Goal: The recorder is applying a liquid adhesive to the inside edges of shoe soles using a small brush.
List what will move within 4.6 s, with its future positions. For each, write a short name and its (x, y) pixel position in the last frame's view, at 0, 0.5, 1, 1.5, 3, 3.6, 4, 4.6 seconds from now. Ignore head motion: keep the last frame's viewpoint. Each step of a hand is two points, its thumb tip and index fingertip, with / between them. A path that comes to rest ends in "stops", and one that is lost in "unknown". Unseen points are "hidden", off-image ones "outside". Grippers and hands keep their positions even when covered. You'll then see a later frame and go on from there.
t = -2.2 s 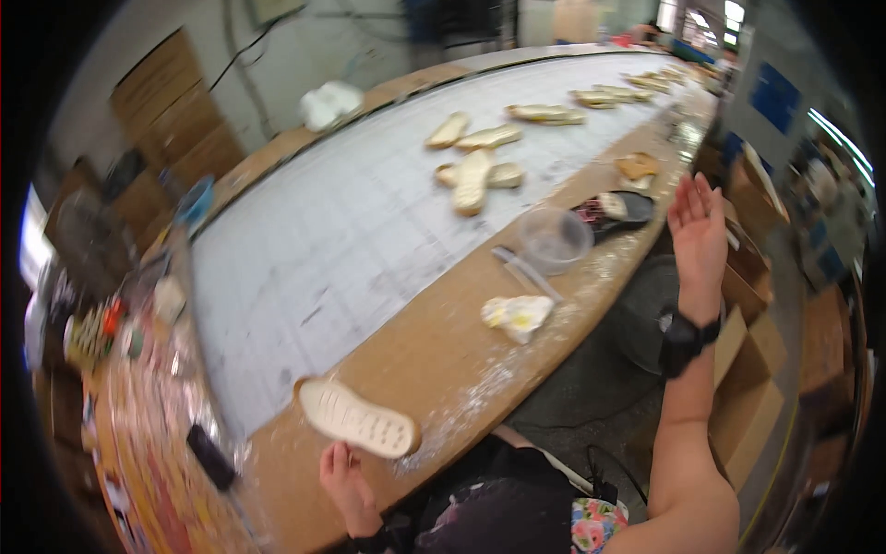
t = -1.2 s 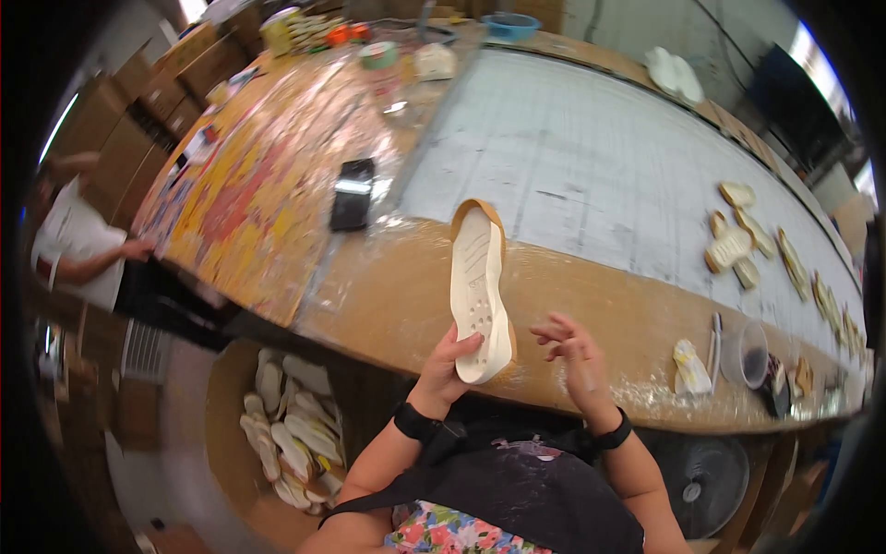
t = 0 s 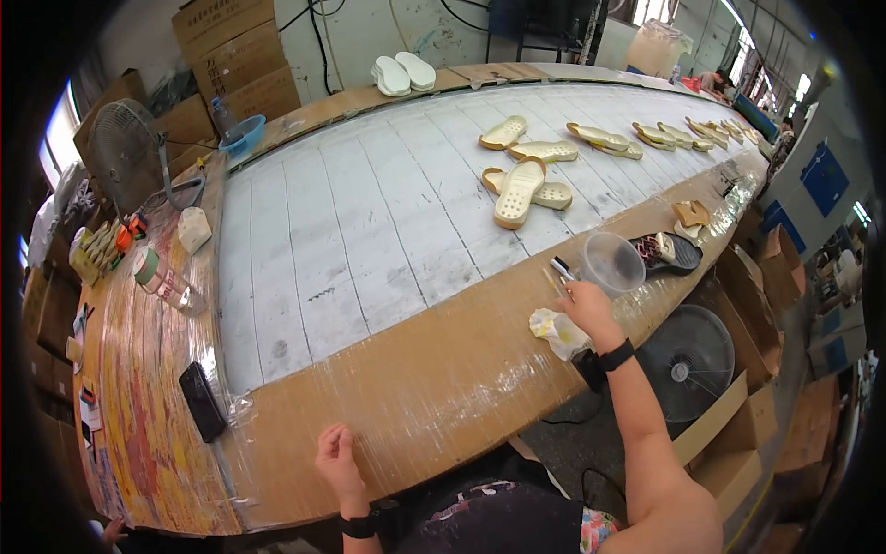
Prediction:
white and tan shoe sole: (519, 191) (516, 191) (521, 184) (468, 194) (387, 395) (340, 438) (335, 441) (315, 435)
white and tan shoe sole: (543, 194) (543, 194) (543, 194) (452, 208) (355, 441) (356, 427) (359, 424) (347, 439)
left hand: (344, 433)/(344, 429) (354, 431)/(349, 426) (362, 433)/(358, 433) (374, 420)/(372, 415) (397, 416)/(372, 393) (337, 430)/(349, 398) (338, 443)/(357, 419) (305, 450)/(313, 444)
right hand: (557, 296)/(562, 283) (499, 202)/(518, 214) (557, 182)/(557, 180) (471, 216)/(464, 222) (413, 443)/(402, 355) (412, 496)/(413, 398) (431, 486)/(405, 431) (443, 184)/(441, 184)

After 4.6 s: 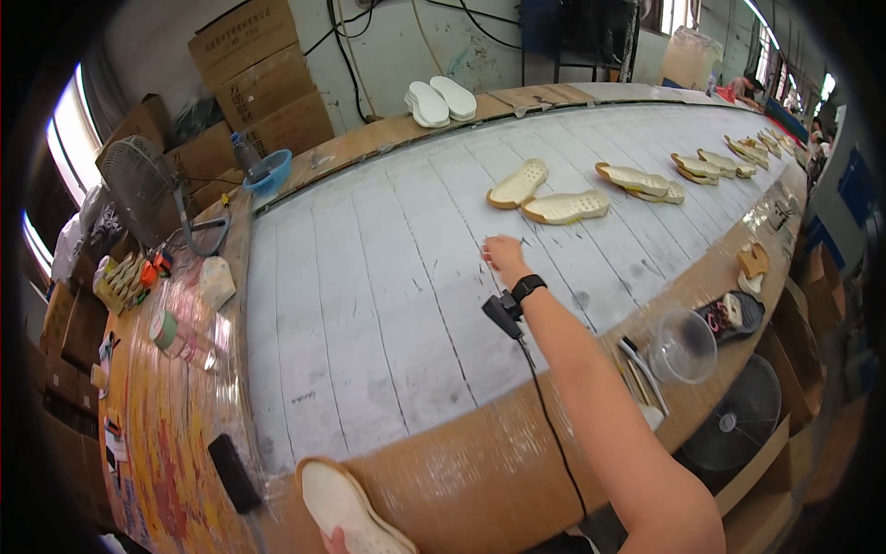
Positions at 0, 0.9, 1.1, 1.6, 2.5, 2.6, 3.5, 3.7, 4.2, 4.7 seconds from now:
white and tan shoe sole: (346, 515) (361, 522) (367, 515) (373, 514) (367, 507) (368, 507) (356, 507) stops
white and tan shoe sole: (379, 526) (390, 528) (399, 522) (403, 517) (392, 506) (393, 506) hidden hidden hidden hidden
white and tan shoe sole: (565, 208) (511, 282) (509, 285) (442, 283) (404, 395) (388, 403) (383, 496) outside outside outside
white and tan shoe sole: (518, 184) (437, 285) (416, 314) (416, 314) (416, 314) (416, 314) (380, 431) (415, 501) (403, 536) (430, 544)
left hand: (336, 527)/(344, 519) (344, 532)/(340, 512) (347, 526)/(341, 505) (353, 524)/(346, 506) (391, 525)/(348, 505) (393, 526)/(351, 505) (401, 518)/(332, 496) (454, 507)/(380, 469) (371, 542)/(393, 508) (386, 539)/(400, 503)
right hand: (486, 241)/(485, 241) (466, 325)/(468, 306) (527, 279)/(537, 266) (455, 277)/(466, 259) (420, 354)/(406, 339) (407, 355)/(389, 335) (438, 407)/(409, 402) (446, 485)/(404, 484) outside/(462, 534) outside/(473, 552)

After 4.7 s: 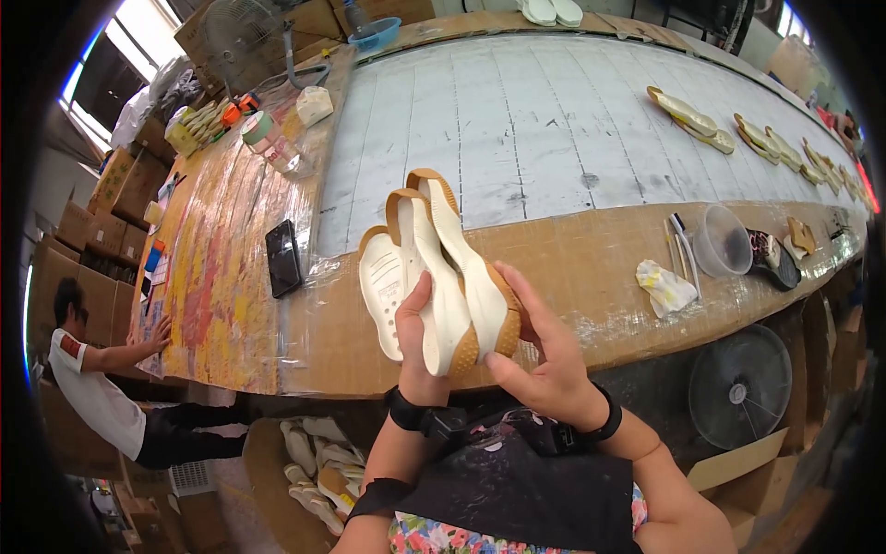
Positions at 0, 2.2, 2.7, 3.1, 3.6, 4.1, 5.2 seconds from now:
white and tan shoe sole: (433, 284) (480, 309) (479, 305) (488, 306) (503, 302) (510, 306) (514, 302)
white and tan shoe sole: (467, 263) (515, 305) (518, 302) (532, 299) (546, 294) (554, 293) (559, 291)
small wooden-handled brush: (676, 248) (676, 237) (761, 231) (742, 243) (618, 348) (572, 332) (550, 393)
left hand: (420, 276)/(444, 252) (476, 303)/(499, 290) (472, 297)/(499, 285) (483, 296)/(513, 284) (497, 300)/(519, 287) (501, 298)/(529, 287) (507, 296)/(535, 284)
right hand: (490, 361)/(506, 269) (677, 249)/(678, 248) (745, 226)/(741, 223) (728, 242)/(733, 244) (588, 353)/(598, 344) (554, 327)/(561, 319) (533, 385)/(540, 377)

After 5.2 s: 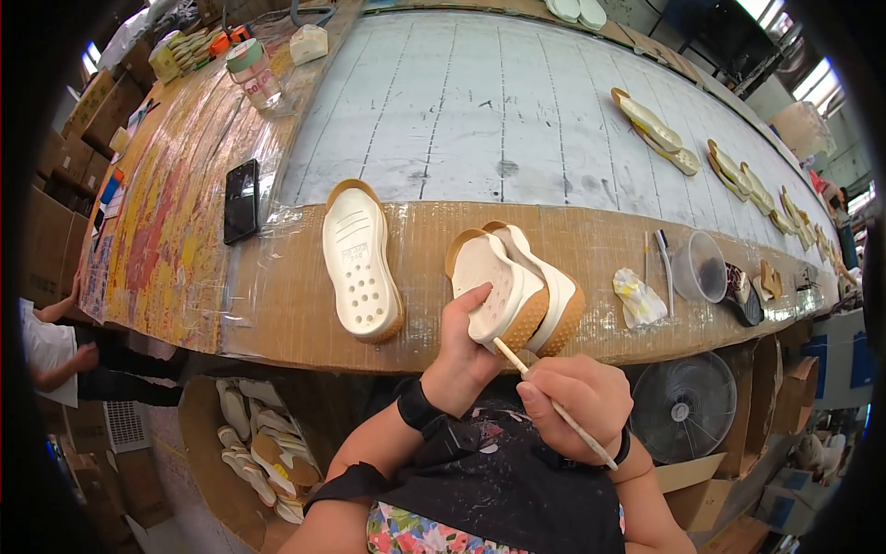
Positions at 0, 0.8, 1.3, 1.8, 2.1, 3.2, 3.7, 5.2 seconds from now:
white and tan shoe sole: (493, 288) (484, 285) (455, 272) (450, 268) (455, 269) (475, 275) (480, 279) (479, 272)
white and tan shoe sole: (545, 285) (520, 289) (508, 268) (508, 265) (515, 267) (533, 274) (539, 278) (523, 257)
small wooden-handled brush: (555, 403) (706, 268) (573, 360) (467, 374) (475, 378) (528, 386) (529, 385) (651, 279)
left hand: (487, 280)/(518, 272) (472, 281)/(497, 270) (444, 262)/(468, 253) (437, 258)/(463, 250) (442, 259)/(468, 251) (463, 267)/(490, 258) (473, 271)/(501, 263) (468, 294)/(501, 275)
right hand: (520, 387)/(531, 379) (701, 261)/(704, 271) (546, 353)/(555, 345) (439, 363)/(433, 349) (448, 365)/(443, 352) (493, 373)/(498, 360) (502, 363)/(508, 354) (528, 352)/(552, 278)

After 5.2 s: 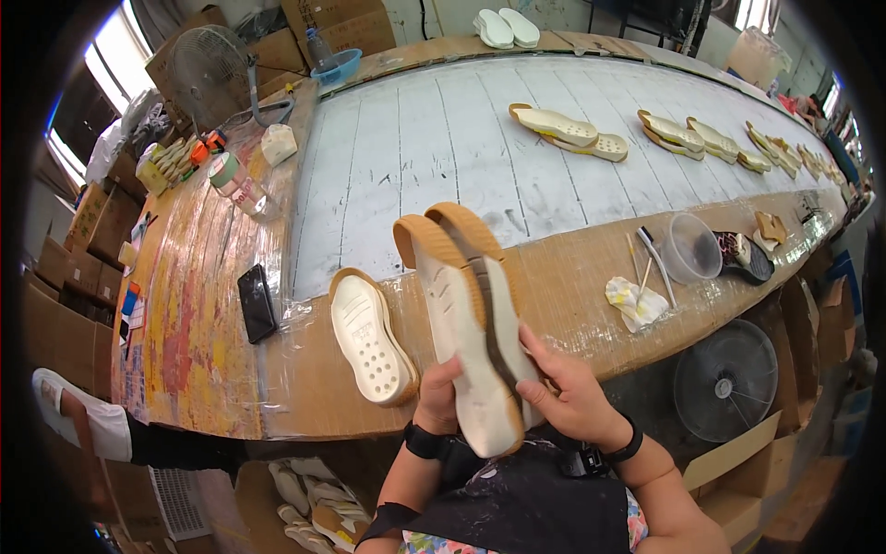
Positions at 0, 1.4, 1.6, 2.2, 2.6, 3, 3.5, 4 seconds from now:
white and tan shoe sole: (457, 332) (437, 342) (398, 350) (362, 320) (350, 336) stops
white and tan shoe sole: (496, 307) (475, 322) (437, 327) (387, 357) (375, 344) stops
white and tan shoe sole: (554, 125) (554, 125) (554, 125) (554, 125) (554, 125) (521, 126) (547, 129) (522, 139)
white and tan shoe sole: (587, 144) (587, 144) (587, 144) (587, 144) (587, 144) (587, 144) (587, 144) (509, 144)
left hand: (458, 351)/(488, 325) (437, 390)/(422, 336) (400, 394)/(386, 345) (331, 378)/(325, 358) (330, 380)/(336, 370) (346, 390)/(335, 381) (350, 387)/(342, 384) (360, 382)/(352, 378)
right hand: (516, 391)/(522, 320) (477, 344)/(458, 326) (445, 345)/(425, 332) (392, 332)/(376, 315) (449, 235)/(443, 236) (565, 136)/(581, 143) (593, 140)/(598, 146) (539, 167)/(544, 170)

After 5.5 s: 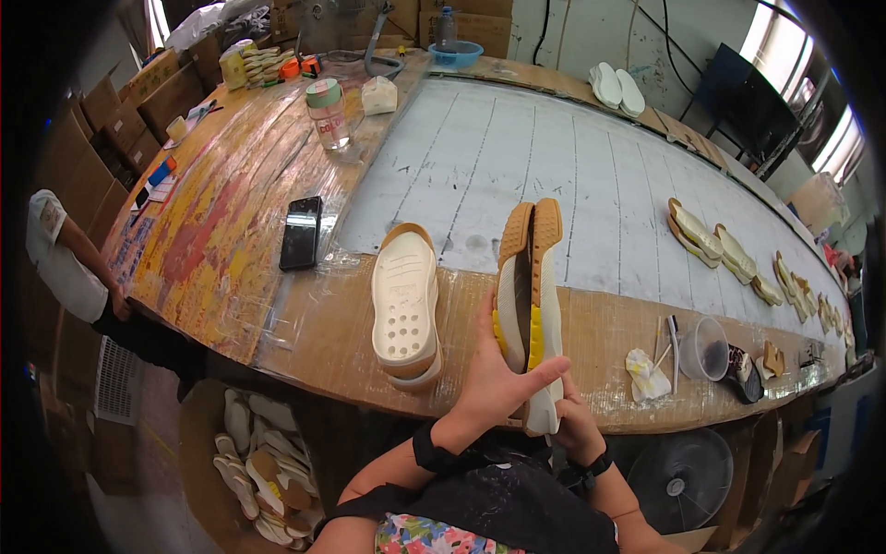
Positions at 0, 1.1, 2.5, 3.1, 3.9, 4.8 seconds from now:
white and tan shoe sole: (413, 332) (413, 332) (384, 319) (213, 400) hidden hidden
white and tan shoe sole: (419, 346) (419, 346) (404, 313) (214, 380) hidden hidden
white and tan shoe sole: (406, 298) (406, 298) (352, 325) (206, 432) hidden hidden
white and tan shoe sole: (410, 319) (410, 319) (372, 319) (210, 416) hidden hidden
white and tan shoe sole: (514, 307) (527, 318) (311, 338) (184, 477) hidden hidden
white and tan shoe sole: (545, 312) (626, 320) (265, 373) (174, 467) hidden hidden
left hand: (561, 361)/(498, 292) (495, 331)/(524, 322) (311, 336)/(326, 318) (218, 473)/(217, 457) (333, 356)/(331, 351) (363, 335)/(361, 330)
right hand: (546, 417)/(543, 348) (519, 442)/(577, 359) (401, 335)/(393, 302) (239, 423)/(221, 388) (379, 337)/(378, 333) (558, 269)/(558, 273)

